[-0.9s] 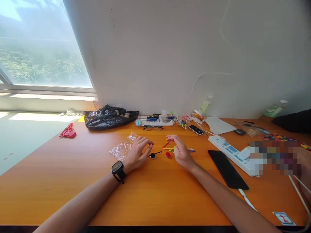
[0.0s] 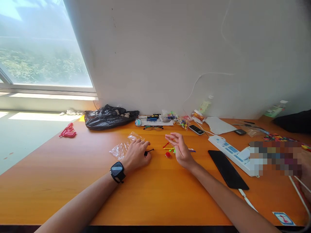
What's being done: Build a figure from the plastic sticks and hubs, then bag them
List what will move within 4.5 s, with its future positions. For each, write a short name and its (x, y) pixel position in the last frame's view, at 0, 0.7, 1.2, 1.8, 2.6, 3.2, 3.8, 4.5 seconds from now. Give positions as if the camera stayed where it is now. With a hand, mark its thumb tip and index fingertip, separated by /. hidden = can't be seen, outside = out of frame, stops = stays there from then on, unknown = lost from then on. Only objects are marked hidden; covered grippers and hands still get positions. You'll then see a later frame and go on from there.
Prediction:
red plastic hub: (168, 155) (168, 155) (163, 156) (158, 157) (157, 153) (153, 145) (154, 144) (158, 148)
red plastic stick: (167, 144) (167, 144) (167, 145) (172, 146) (174, 141) (174, 136) (164, 142) (163, 150)
left hand: (148, 153)/(151, 147) (165, 170)/(173, 159) (162, 164)/(164, 164) (159, 159)/(158, 161) (158, 157)/(159, 155) (157, 148)/(155, 144) (157, 147)/(157, 144) (159, 151)/(160, 147)
right hand: (173, 144)/(172, 136) (172, 144)/(166, 144) (172, 144)/(169, 146) (176, 144)/(176, 146) (177, 141)/(177, 142) (175, 139)/(173, 140) (168, 146)/(163, 142) (164, 151)/(161, 152)

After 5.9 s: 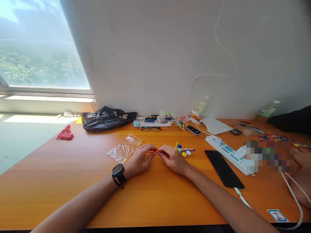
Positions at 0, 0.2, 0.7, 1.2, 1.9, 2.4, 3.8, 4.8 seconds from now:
right hand: (159, 154)/(158, 155) (159, 154)/(158, 155) (161, 149)/(158, 149) (166, 147)/(172, 161) (161, 153)/(158, 158) (164, 150)/(163, 165) (163, 149)/(156, 150) (161, 152)/(156, 153)

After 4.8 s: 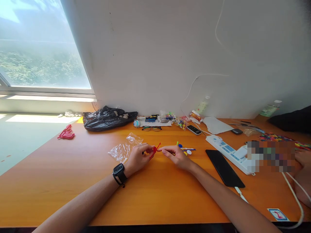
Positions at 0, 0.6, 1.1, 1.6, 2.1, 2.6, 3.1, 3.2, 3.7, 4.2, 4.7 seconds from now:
black hub with black stick: (143, 153) (143, 153) (143, 153) (143, 153) (143, 153) hidden hidden hidden (145, 153) (150, 150) (151, 150)
red plastic stick: (155, 151) (155, 149) (156, 151) (156, 150) (155, 151) (151, 144) (152, 145) (151, 145) (152, 147) (153, 144) (155, 144)
left hand: (154, 151)/(156, 150) (154, 151)/(156, 151) (154, 151)/(156, 150) (154, 151)/(156, 151) (154, 151)/(155, 151) (150, 147)/(151, 145) (149, 151)/(148, 148) (147, 153)/(149, 148) (146, 153)/(149, 147) (145, 148)/(149, 147) (154, 156)/(152, 152)
right hand: (162, 151)/(157, 152) (163, 150)/(158, 155) (163, 149)/(157, 152) (164, 149)/(157, 150) (164, 149)/(158, 156) (165, 144)/(162, 150) (163, 151)/(162, 155) (162, 153)/(162, 156) (161, 156)/(158, 155) (159, 162)/(152, 148) (171, 144)/(170, 141)

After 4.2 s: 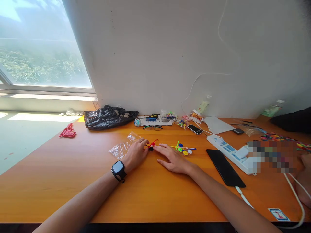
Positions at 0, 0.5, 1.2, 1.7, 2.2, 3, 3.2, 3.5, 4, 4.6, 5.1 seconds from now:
black hub with black stick: (151, 149) (152, 149) (150, 142) (148, 141) stops
green plastic hub: (185, 153) (183, 151) (180, 149) (179, 148) (179, 147) hidden hidden hidden (157, 160) stops
green plastic stick: (177, 146) (177, 146) (177, 146) (177, 146) (177, 146) (177, 146) (177, 146) (177, 146) (177, 146) (177, 146) (168, 144)
clear plastic bag: (122, 148) (122, 148) (122, 148) (121, 147) (116, 147) stops
left hand: (146, 147)/(150, 146) (154, 155)/(153, 151) (150, 150)/(153, 146) (150, 150)/(152, 147) (150, 148)/(146, 147) (153, 152)/(156, 146) (156, 156)/(159, 156) (159, 158)/(156, 157) (153, 159)/(155, 159) (158, 162)/(159, 164) (158, 162)/(158, 162)
right hand: (160, 161)/(153, 147) (172, 143)/(171, 140) (181, 153)/(180, 148) (178, 150)/(179, 147) (175, 144)/(178, 146) (176, 145)/(175, 146) (176, 142)/(176, 142) (166, 147)/(167, 146) (165, 146)/(166, 148) (181, 139)/(175, 140) (178, 143)/(175, 143)

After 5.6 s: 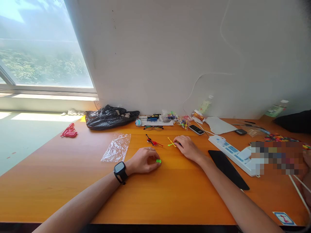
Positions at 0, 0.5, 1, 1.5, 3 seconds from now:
green plastic stick: (173, 144) (177, 139) (160, 152) (156, 155) (160, 160)
yellow plastic stick: (172, 142) (165, 139) stops
left hand: (159, 164)/(160, 163) (159, 165)/(160, 160) (157, 157)/(152, 159) (157, 155)/(150, 160) (160, 160)/(159, 162)
right hand: (176, 143)/(174, 144) (181, 139)/(178, 140) (164, 153)/(163, 152) (160, 154)/(161, 155) (160, 159)/(161, 160)

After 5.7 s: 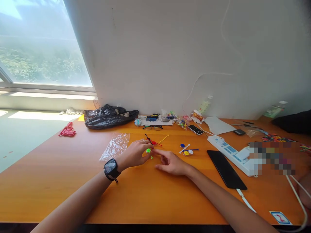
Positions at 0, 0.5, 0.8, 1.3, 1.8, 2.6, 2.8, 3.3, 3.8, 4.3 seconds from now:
green plastic hub: (148, 151) (148, 143) stops
green plastic stick: (150, 153) (146, 145) (146, 142) stops
yellow plastic hub: (186, 153) (186, 153) (186, 153) (186, 153) (183, 152) hidden hidden hidden hidden (166, 157)
left hand: (150, 152)/(154, 151) (147, 150)/(148, 150) (144, 148)/(150, 144) (141, 146)/(147, 143) (140, 145)/(145, 141) (141, 145)/(144, 143) (141, 145)/(145, 143) (141, 145)/(144, 143) (142, 144)/(145, 143) (138, 136)/(139, 137)
right hand: (156, 167)/(150, 151) (163, 150)/(161, 149) (172, 144)/(171, 146) (182, 154)/(184, 152) (183, 153)/(183, 152) (161, 153)/(158, 149) (160, 153)/(157, 147) (160, 152)/(156, 145) (159, 154)/(155, 144) (167, 142)/(162, 139)

